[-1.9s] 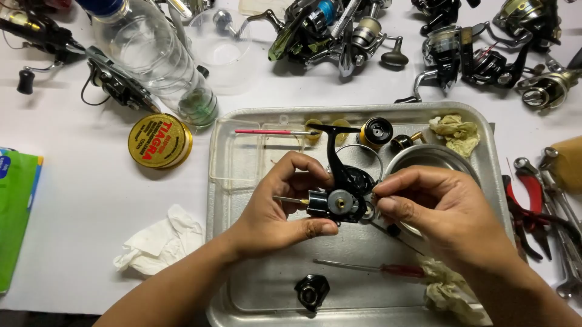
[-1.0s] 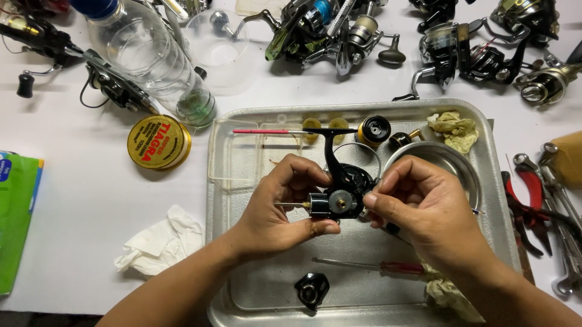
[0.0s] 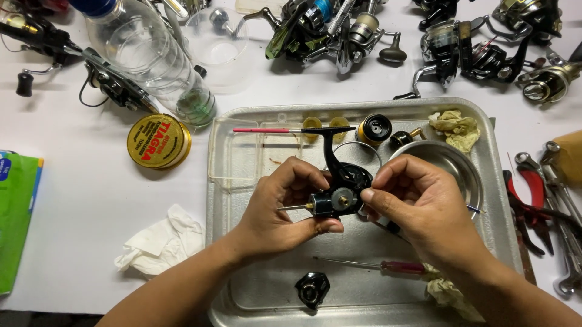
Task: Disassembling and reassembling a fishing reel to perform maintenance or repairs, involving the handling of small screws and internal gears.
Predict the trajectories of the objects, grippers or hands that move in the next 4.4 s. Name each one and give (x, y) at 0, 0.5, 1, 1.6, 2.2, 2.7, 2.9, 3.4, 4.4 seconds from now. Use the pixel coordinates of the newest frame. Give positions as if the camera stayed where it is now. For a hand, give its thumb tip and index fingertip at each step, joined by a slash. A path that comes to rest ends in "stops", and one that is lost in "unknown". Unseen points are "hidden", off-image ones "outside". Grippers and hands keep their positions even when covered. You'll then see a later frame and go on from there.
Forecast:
black fishing reel body: (341, 193) (339, 191) (328, 176) (322, 172) (329, 181) (335, 190) (339, 198) stops
black reel side cover: (312, 289) (312, 289) (312, 289) (297, 296) (307, 296) (347, 225) (345, 216) (344, 210) (348, 209)
left hand: (340, 231)/(322, 187) (334, 229)/(313, 189) (325, 210)/(302, 178) (320, 203)/(301, 172) (321, 206)/(311, 161) (313, 199)/(320, 171) (321, 209)/(328, 178) (325, 212)/(329, 182) (326, 214)/(331, 183)
right hand: (362, 195)/(376, 190) (358, 199)/(360, 183) (384, 180)/(388, 170) (313, 295)/(289, 280) (318, 294)/(317, 281) (354, 227)/(357, 201) (351, 219)/(354, 195) (348, 215)/(352, 190) (350, 213)/(354, 189)

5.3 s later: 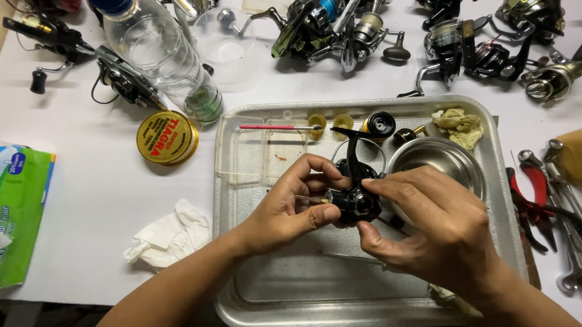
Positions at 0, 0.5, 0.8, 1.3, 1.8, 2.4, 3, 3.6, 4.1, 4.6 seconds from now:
black fishing reel body: (353, 195) (350, 192) (352, 195) (353, 200) (352, 194) (352, 193) (352, 192) (353, 179) (352, 188) (352, 186)
black reel side cover: (362, 204) (361, 198) (362, 202) (363, 206) (360, 201) (360, 200) (357, 199) (353, 184) (349, 197) (349, 196)
left hand: (336, 213)/(336, 181) (335, 210)/(334, 181) (335, 217)/(327, 192) (338, 225)/(326, 199) (333, 211)/(321, 192) (329, 202)/(327, 190) (329, 201)/(322, 189) (338, 211)/(329, 171) (339, 209)/(330, 177) (341, 204)/(333, 171)
right hand: (363, 210)/(368, 184) (356, 215)/(366, 177) (352, 218)/(362, 185) (352, 218)/(361, 191) (352, 218)/(360, 184) (352, 216)/(362, 179) (349, 215)/(358, 180) (362, 200)/(370, 168) (353, 211)/(347, 179) (352, 211)/(344, 171)

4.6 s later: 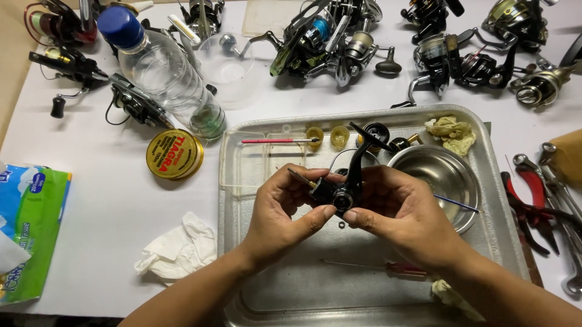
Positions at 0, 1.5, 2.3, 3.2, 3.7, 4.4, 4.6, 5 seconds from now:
black fishing reel body: (344, 192) (338, 193) (334, 185) (252, 135) (246, 136) (269, 141) (276, 145) (322, 181)
black reel side cover: (342, 201) (335, 202) (331, 192) (253, 140) (249, 141) (270, 145) (276, 149) (321, 187)
left hand: (334, 209)/(326, 178) (323, 202)/(316, 182) (317, 198)/(307, 182) (241, 145)/(226, 142) (241, 147)/(225, 143) (253, 146)/(245, 140) (260, 149)/(252, 143) (306, 189)/(300, 173)
right hand: (345, 216)/(337, 178) (344, 217)/(340, 180) (355, 199)/(355, 175) (303, 220)/(307, 217) (269, 191)/(269, 199) (267, 202)/(277, 210) (280, 220)/(289, 219) (369, 192)/(367, 191)

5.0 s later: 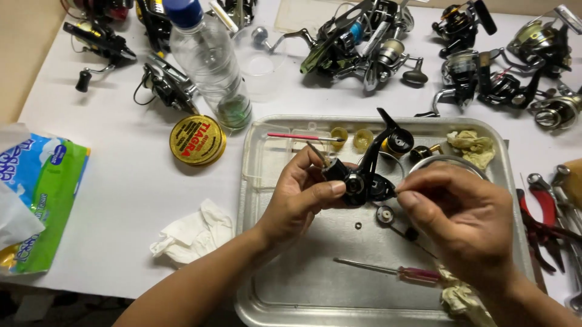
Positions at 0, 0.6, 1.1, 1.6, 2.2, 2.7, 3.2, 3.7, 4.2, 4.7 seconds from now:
black fishing reel body: (356, 180) (365, 196) (363, 192) (367, 189) (363, 184) (354, 170) (357, 180) (360, 190) (366, 196) (365, 197)
black reel side cover: (355, 185) (366, 202) (364, 196) (367, 193) (363, 189) (352, 171) (356, 181) (362, 192) (366, 198) (366, 199)
red-handled screwdriver: (397, 272) (397, 272) (397, 272) (397, 272) (397, 272) (399, 271) (399, 273) (463, 267) (505, 231) (502, 235)
small dark screw: (395, 191) (375, 190) (374, 185) (379, 182) hidden hidden hidden hidden hidden hidden
left hand: (340, 186)/(333, 170) (351, 203)/(340, 187) (349, 194)/(340, 179) (349, 198)/(350, 175) (343, 196)/(360, 165) (338, 173)/(352, 156) (340, 184)/(355, 165) (343, 195)/(355, 177) (348, 201)/(363, 181) (349, 201)/(363, 184)
right hand: (405, 194)/(402, 194) (382, 196)/(381, 191) (379, 193)/(381, 188) (387, 188)/(386, 181) (443, 187)/(443, 175) (433, 276)/(428, 261) (412, 271)/(419, 271) (473, 279)/(471, 261) (521, 251)/(525, 215) (515, 251)/(514, 225)

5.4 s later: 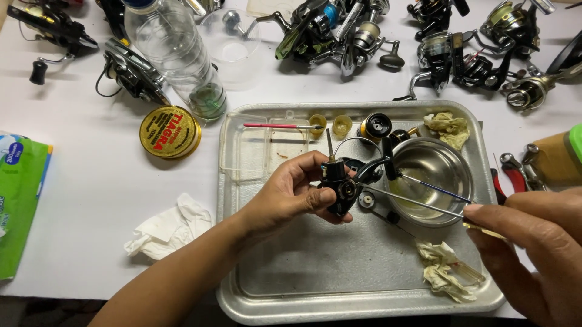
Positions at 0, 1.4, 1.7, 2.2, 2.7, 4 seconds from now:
red-handled screwdriver: (462, 216) (450, 206) (449, 207) (450, 203) (447, 201) (431, 194)
right hand: (480, 231)/(473, 200) (432, 213)/(466, 203) (427, 214)/(471, 210) (441, 203)/(464, 201) (428, 204)/(472, 204) (449, 197)/(443, 191)

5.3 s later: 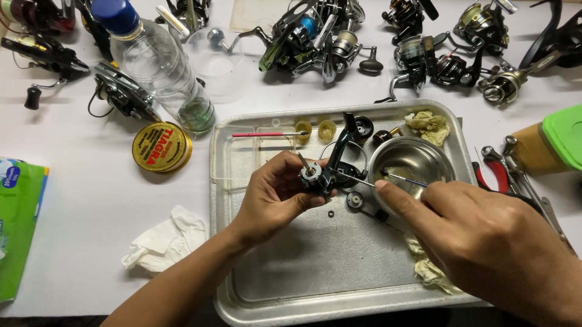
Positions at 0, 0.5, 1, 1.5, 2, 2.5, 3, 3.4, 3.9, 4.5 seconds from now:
black fishing reel body: (324, 176) (321, 169) (307, 156) (325, 175) (335, 184) (384, 183) (403, 168) (436, 154) (527, 143) (526, 142)
black reel side cover: (328, 180) (324, 173) (310, 161) (322, 179) (332, 190) (380, 184) (401, 168) (435, 154) (527, 143) (526, 142)
red-handled screwdriver: (377, 186) (378, 174) (368, 258) (376, 265) (376, 265) (376, 265) (376, 265) (376, 265) (376, 265) hidden
crumpled stained tissue: (432, 271) (432, 271) (432, 271) (432, 271) (432, 271) (432, 271) (432, 271) (432, 271) (432, 271) (461, 286)
left hand: (319, 200)/(306, 173) (319, 189)/(307, 165) (301, 167)/(300, 142) (310, 180)/(321, 150) (314, 187)/(318, 159) (220, 185)/(249, 172) (171, 237)/(209, 214) (252, 207)/(277, 179) (426, 242)/(455, 228) (464, 284)/(465, 275)
right hand: (426, 205)/(383, 187) (403, 194)/(387, 171) (367, 259)/(371, 254) (420, 206)/(424, 165) (397, 176)/(360, 174) (464, 158)/(429, 162) (492, 144)/(456, 149) (539, 136)/(496, 137) outside outside

